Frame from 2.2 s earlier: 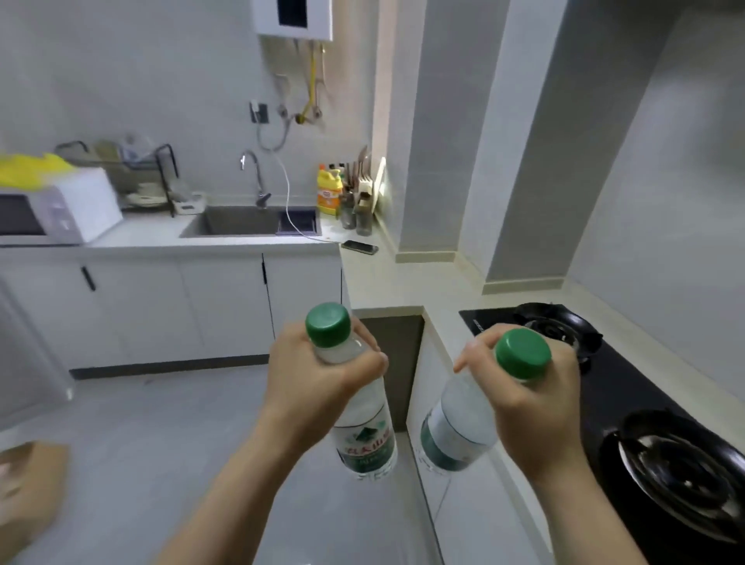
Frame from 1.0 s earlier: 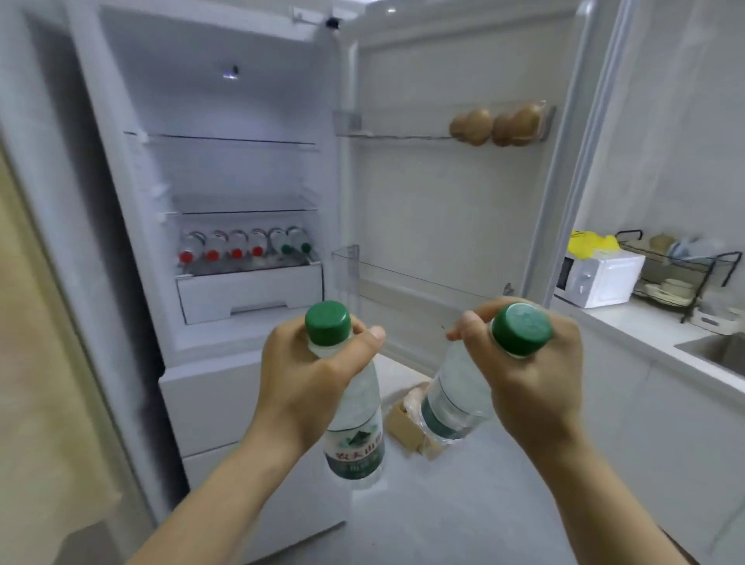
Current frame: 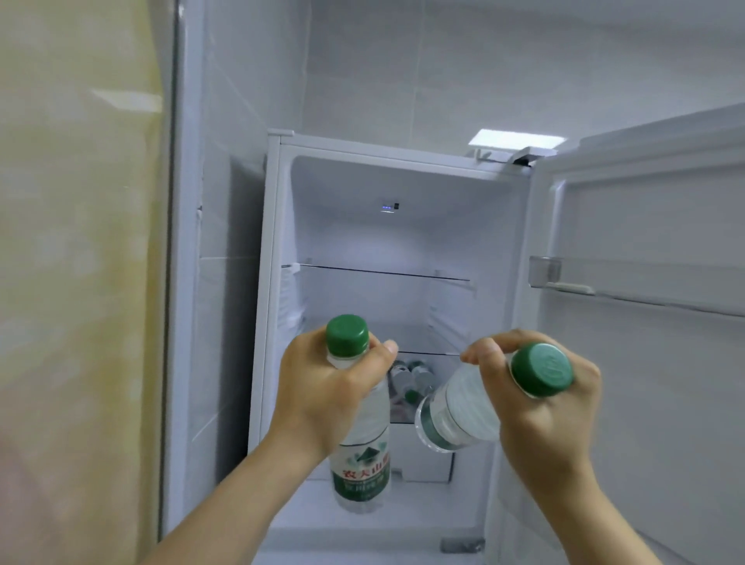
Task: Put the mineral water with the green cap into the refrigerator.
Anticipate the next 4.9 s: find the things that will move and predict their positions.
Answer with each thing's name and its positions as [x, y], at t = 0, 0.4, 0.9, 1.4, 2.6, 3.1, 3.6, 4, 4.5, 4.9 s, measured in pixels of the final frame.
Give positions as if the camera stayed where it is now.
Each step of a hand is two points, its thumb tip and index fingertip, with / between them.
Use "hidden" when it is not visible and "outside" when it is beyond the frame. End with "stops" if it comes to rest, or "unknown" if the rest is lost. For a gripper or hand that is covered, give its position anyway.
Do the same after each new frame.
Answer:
green-capped water bottle: [466, 405] [445, 350] [404, 318] [386, 314] [408, 360] [413, 363] [419, 369] [419, 375] [416, 366] [412, 371]
green-capped water bottle: [359, 419] [370, 367] [347, 323] [341, 311] [364, 374] stops
left hand: [390, 341]/[384, 366] [392, 311]/[386, 328] [362, 280]/[358, 291] [353, 277]/[351, 287] [380, 343]/[374, 354] stops
right hand: [488, 343]/[473, 364] [462, 313]/[451, 322] [413, 290]/[407, 296] [394, 289]/[389, 294] [415, 335]/[412, 343] [424, 348]/[420, 352] [426, 363]/[422, 365] [432, 360]/[429, 364] [422, 360]/[423, 364] [404, 388]/[418, 365]

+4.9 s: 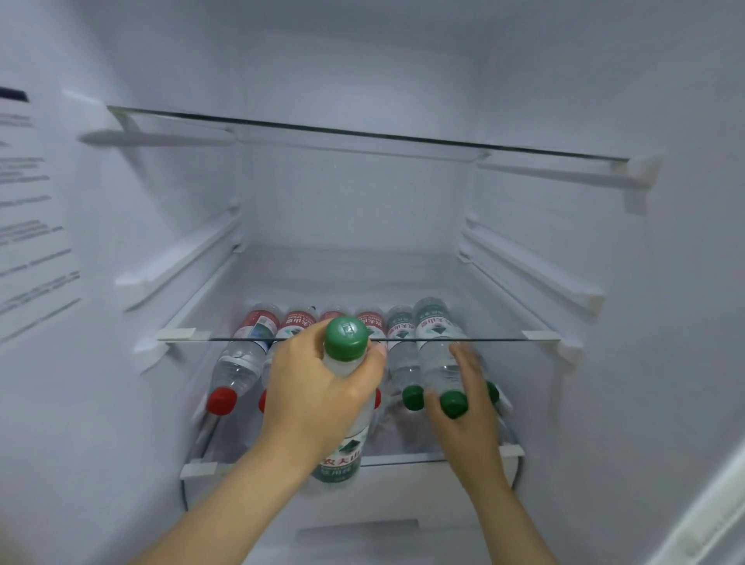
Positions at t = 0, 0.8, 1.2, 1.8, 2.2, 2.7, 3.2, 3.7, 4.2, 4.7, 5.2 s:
green-capped water bottle: [441, 355] [440, 334] [440, 335] [440, 335] [440, 335] [440, 335] [440, 335] [439, 332] [439, 330] [445, 332] [445, 332]
green-capped water bottle: [342, 408] [340, 407] [335, 400] [358, 403] [411, 427] [422, 382] [394, 328] stops
left hand: [378, 342]/[362, 364] [387, 368]/[368, 362] [386, 419]/[353, 365] [367, 469]/[354, 415] [376, 441]/[406, 397] [373, 398]/[362, 350] [357, 402]/[366, 358] [364, 390]/[365, 356] [377, 384]/[375, 353] [372, 396]/[371, 357] [370, 447]/[368, 401]
right hand: [426, 390]/[454, 344] [449, 387]/[453, 359] [397, 330]/[392, 299] [360, 361]/[361, 353] [440, 412]/[450, 427] [430, 398]/[425, 406] [388, 341]/[397, 332] [463, 336]/[466, 365] [455, 328]/[437, 357] [456, 366]/[469, 354] [464, 428]/[470, 392]

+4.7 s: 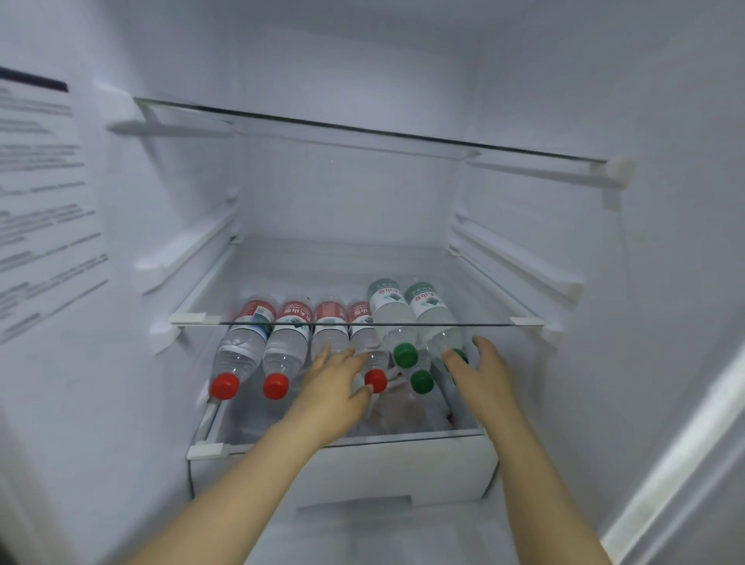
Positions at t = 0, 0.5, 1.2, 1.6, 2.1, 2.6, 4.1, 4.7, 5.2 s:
left hand: [370, 380]/[368, 344] [372, 422]/[370, 381] [547, 529]/[555, 436] unknown
right hand: [449, 351]/[460, 340] [458, 404]/[463, 372] outside/[664, 483] unknown

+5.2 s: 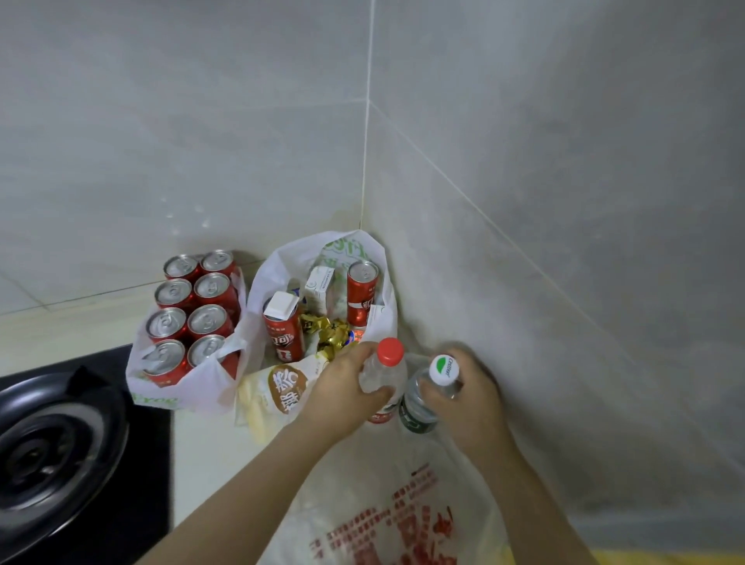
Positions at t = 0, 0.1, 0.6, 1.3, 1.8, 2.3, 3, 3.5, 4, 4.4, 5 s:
red-capped water bottle: [383, 382] [383, 382] [371, 389] [298, 449] hidden hidden hidden hidden hidden hidden hidden
white-capped water bottle with green label: [425, 397] [424, 397] [424, 405] [415, 405] outside hidden hidden hidden hidden hidden hidden
left hand: [392, 386]/[387, 346] [399, 389]/[391, 345] [393, 397]/[379, 358] [321, 450]/[293, 419] unknown
right hand: [420, 385]/[432, 371] [418, 387]/[430, 373] [417, 373]/[423, 379] [395, 345]/[419, 373] unknown

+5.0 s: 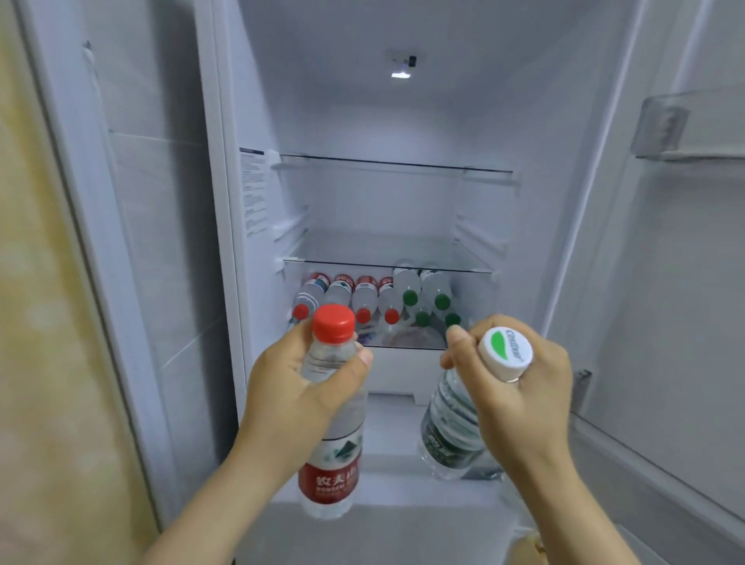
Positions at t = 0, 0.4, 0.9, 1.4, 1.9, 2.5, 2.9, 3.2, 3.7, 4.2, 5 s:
red-capped water bottle: [332, 416] [327, 348] [327, 301] [333, 289] [333, 289] [333, 286] [333, 287] [333, 285] [337, 292] [358, 297] [367, 319]
white-capped water bottle with green label: [463, 411] [421, 352] [395, 317] [391, 288] [373, 282] [377, 287] [378, 280] stops
left hand: [369, 357]/[363, 339] [358, 304]/[354, 297] [347, 273]/[339, 270] [350, 264]/[345, 258] [350, 267]/[344, 258] [350, 261]/[344, 256] [350, 264]/[344, 258] [352, 265]/[346, 257] [358, 316]/[341, 302] [362, 333]/[351, 311] [338, 309]/[329, 287]
right hand: [457, 330]/[457, 361] [414, 293]/[420, 320] [390, 270]/[396, 293] [396, 252]/[398, 271] [366, 271]/[369, 280] [368, 315]/[366, 287] [373, 304]/[369, 271] [370, 290]/[372, 267] [355, 239]/[352, 235] [360, 261]/[365, 258] [389, 322]/[388, 342]

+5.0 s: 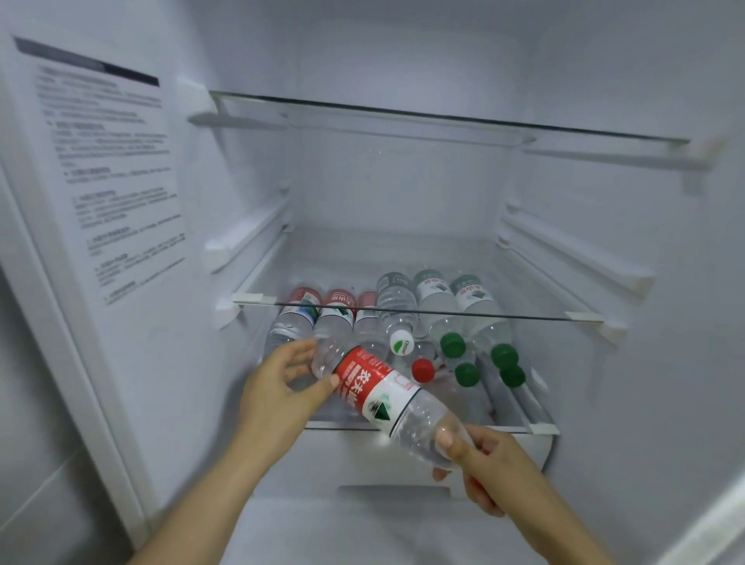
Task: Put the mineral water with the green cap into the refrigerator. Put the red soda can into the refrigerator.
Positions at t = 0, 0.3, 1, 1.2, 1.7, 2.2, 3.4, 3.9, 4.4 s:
red-capped water bottle: [388, 400] [377, 364] [351, 302] [354, 297] [358, 299] [358, 299] hidden hidden hidden
left hand: [337, 379]/[321, 340] [342, 355]/[333, 312] [301, 415]/[295, 373] [303, 414]/[298, 374] [329, 444]/[327, 413] outside unknown
right hand: [435, 427]/[429, 454] [401, 397]/[383, 409] [338, 324]/[357, 322] [340, 320]/[368, 314] [412, 432]/[422, 399] outside unknown

